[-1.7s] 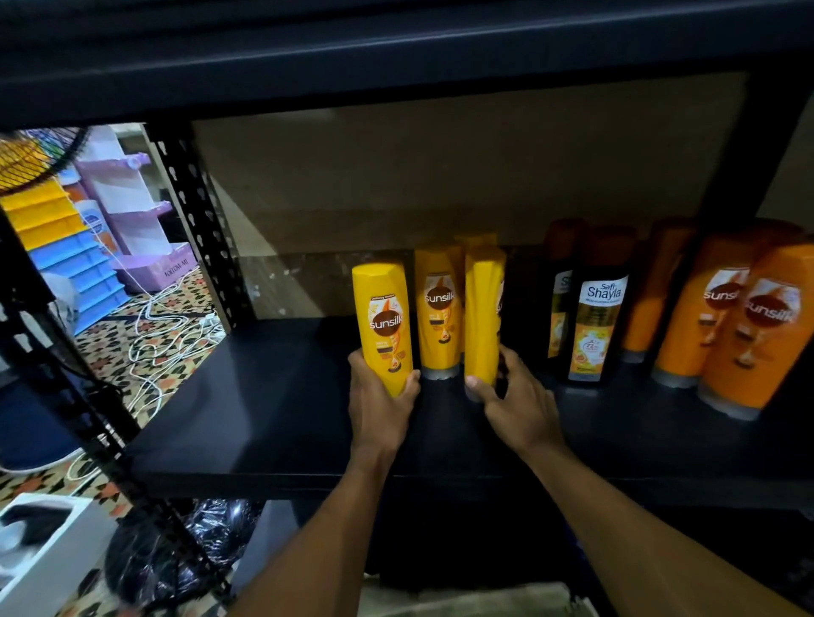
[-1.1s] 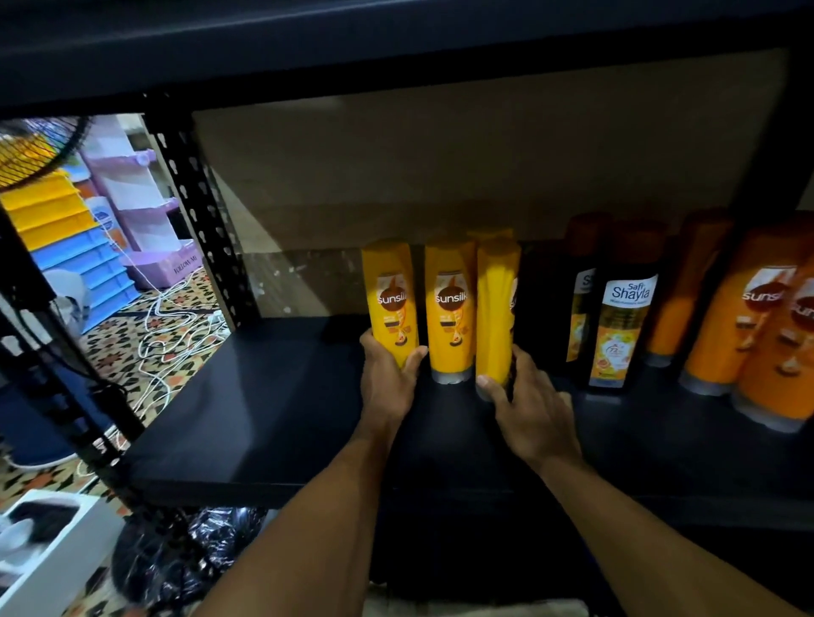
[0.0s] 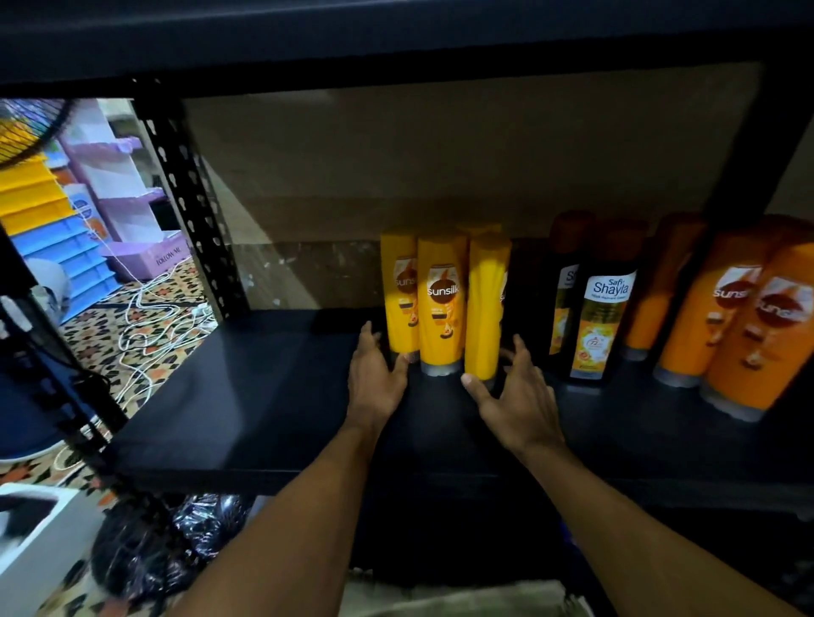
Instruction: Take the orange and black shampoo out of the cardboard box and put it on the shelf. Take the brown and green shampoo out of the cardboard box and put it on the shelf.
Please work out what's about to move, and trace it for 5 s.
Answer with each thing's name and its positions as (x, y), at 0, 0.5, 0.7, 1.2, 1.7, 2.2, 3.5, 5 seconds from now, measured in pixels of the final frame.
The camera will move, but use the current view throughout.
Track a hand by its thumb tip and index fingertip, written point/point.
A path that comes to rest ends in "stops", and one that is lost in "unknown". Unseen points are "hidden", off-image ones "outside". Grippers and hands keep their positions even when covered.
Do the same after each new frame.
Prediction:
black Shayla bottle with orange cap: hidden outside outside outside outside outside (612, 389) (571, 308)
black Shayla bottle with orange cap: hidden outside outside outside outside outside (776, 384) (668, 315)
left hand: (405, 357)/(369, 323) (433, 529)/(402, 474) outside outside outside outside (622, 430)/(557, 364) (584, 352)/(533, 326)
right hand: (464, 372)/(519, 332) (557, 602)/(562, 528) outside outside outside outside (691, 398)/(736, 348) (618, 364)/(674, 331)

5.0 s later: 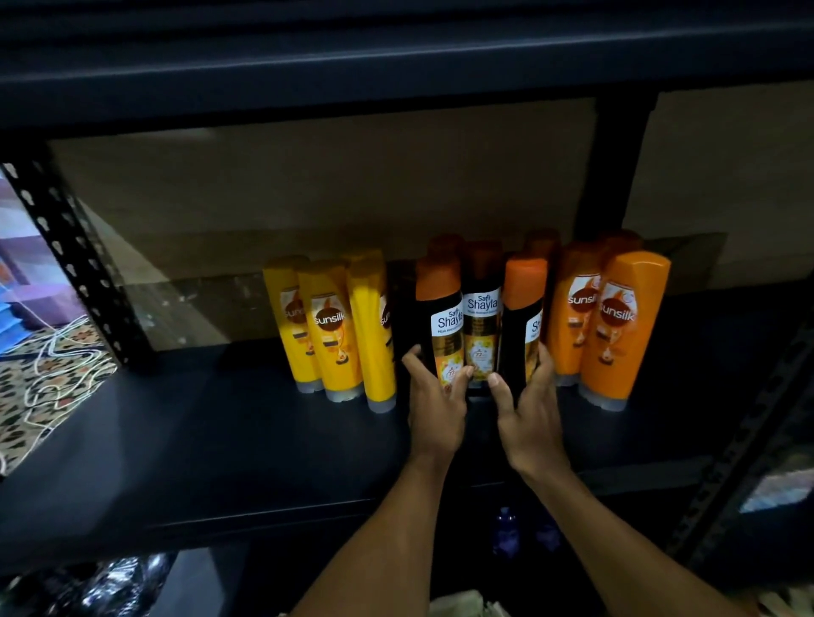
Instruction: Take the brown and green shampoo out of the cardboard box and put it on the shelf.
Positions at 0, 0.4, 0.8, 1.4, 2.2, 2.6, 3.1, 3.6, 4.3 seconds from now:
black Shayla bottle with orange cap: (520, 326) (517, 326) (508, 328) (502, 328) (499, 340) stops
left hand: (467, 364)/(422, 343) (466, 367)/(422, 345) (465, 364)/(422, 347) (464, 364)/(426, 349) (451, 413)/(397, 375) outside/(381, 594) outside outside outside
right hand: (492, 374)/(539, 337) (493, 371)/(526, 336) (479, 377)/(518, 342) (478, 380)/(511, 347) (483, 430)/(545, 372) outside/(522, 607) outside outside outside

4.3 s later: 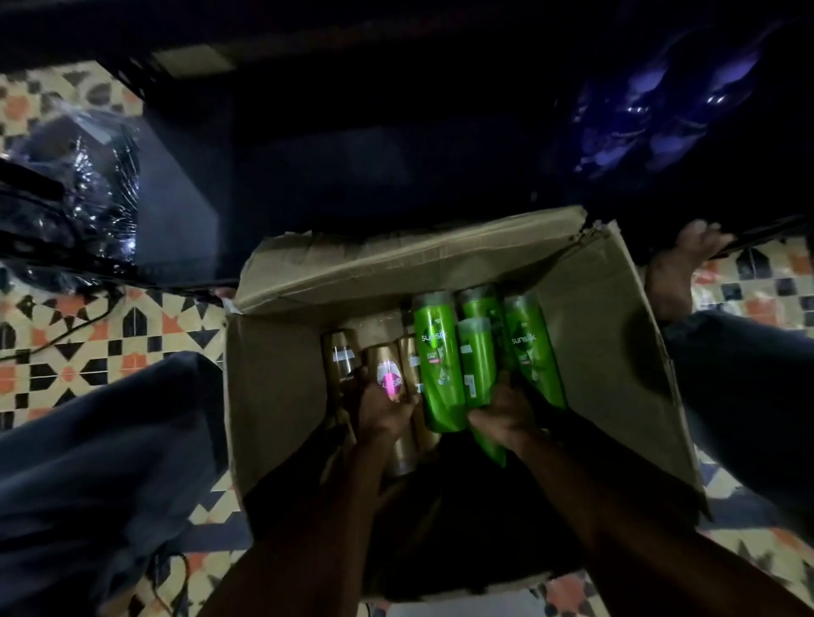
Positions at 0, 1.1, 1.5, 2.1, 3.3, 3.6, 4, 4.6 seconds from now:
brown Sunsilk bottle: (390, 405) outside hidden hidden outside hidden outside outside
right hand: (459, 414)/(497, 375) (348, 368)/(433, 305) unknown

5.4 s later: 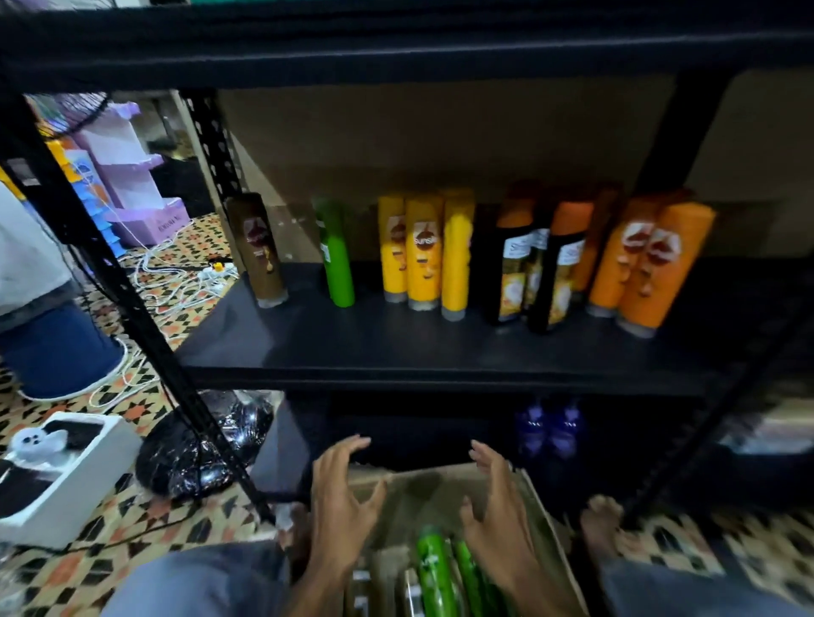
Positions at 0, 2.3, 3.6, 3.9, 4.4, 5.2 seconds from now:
brown Sunsilk bottle: (411, 594) (427, 607) (280, 290) (260, 284) (265, 283) (228, 265)
green Sunsilk bottle: (435, 575) (506, 595) (372, 292) (360, 280) (353, 266) (349, 266)
left hand: (388, 478)/(372, 445) (451, 603)/(438, 598) (325, 323)/(283, 300) (305, 321)/(268, 304) (309, 318)/(269, 307) (266, 298)/(234, 295)
right hand: (466, 507)/(470, 448) (556, 508)/(599, 484) (345, 304)/(390, 271) (331, 295)/(371, 263) (329, 301)/(362, 285) (335, 310)/(361, 294)

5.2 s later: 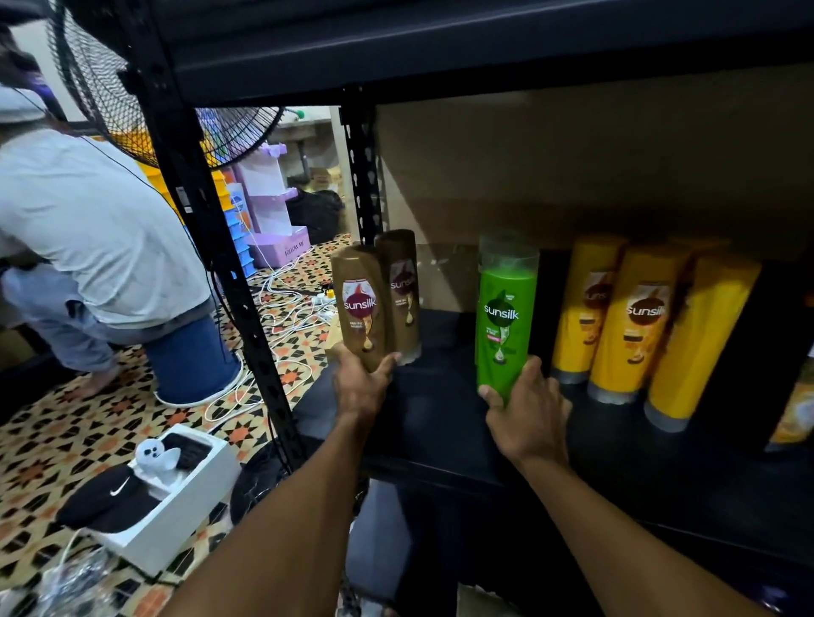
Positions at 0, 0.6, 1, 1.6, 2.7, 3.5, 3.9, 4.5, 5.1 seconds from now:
brown Sunsilk bottle: outside outside outside outside outside hidden hidden outside (492, 441)
green Sunsilk bottle: hidden hidden hidden hidden outside outside outside outside (668, 439)
left hand: (398, 355)/(361, 346) (401, 347)/(357, 343) (403, 349)/(361, 340) (408, 355)/(357, 342) outside unknown
right hand: (485, 384)/(520, 366) (485, 383)/(519, 368) (489, 387)/(526, 362) (483, 391)/(534, 356) outside outside outside outside (637, 476)/(665, 409)

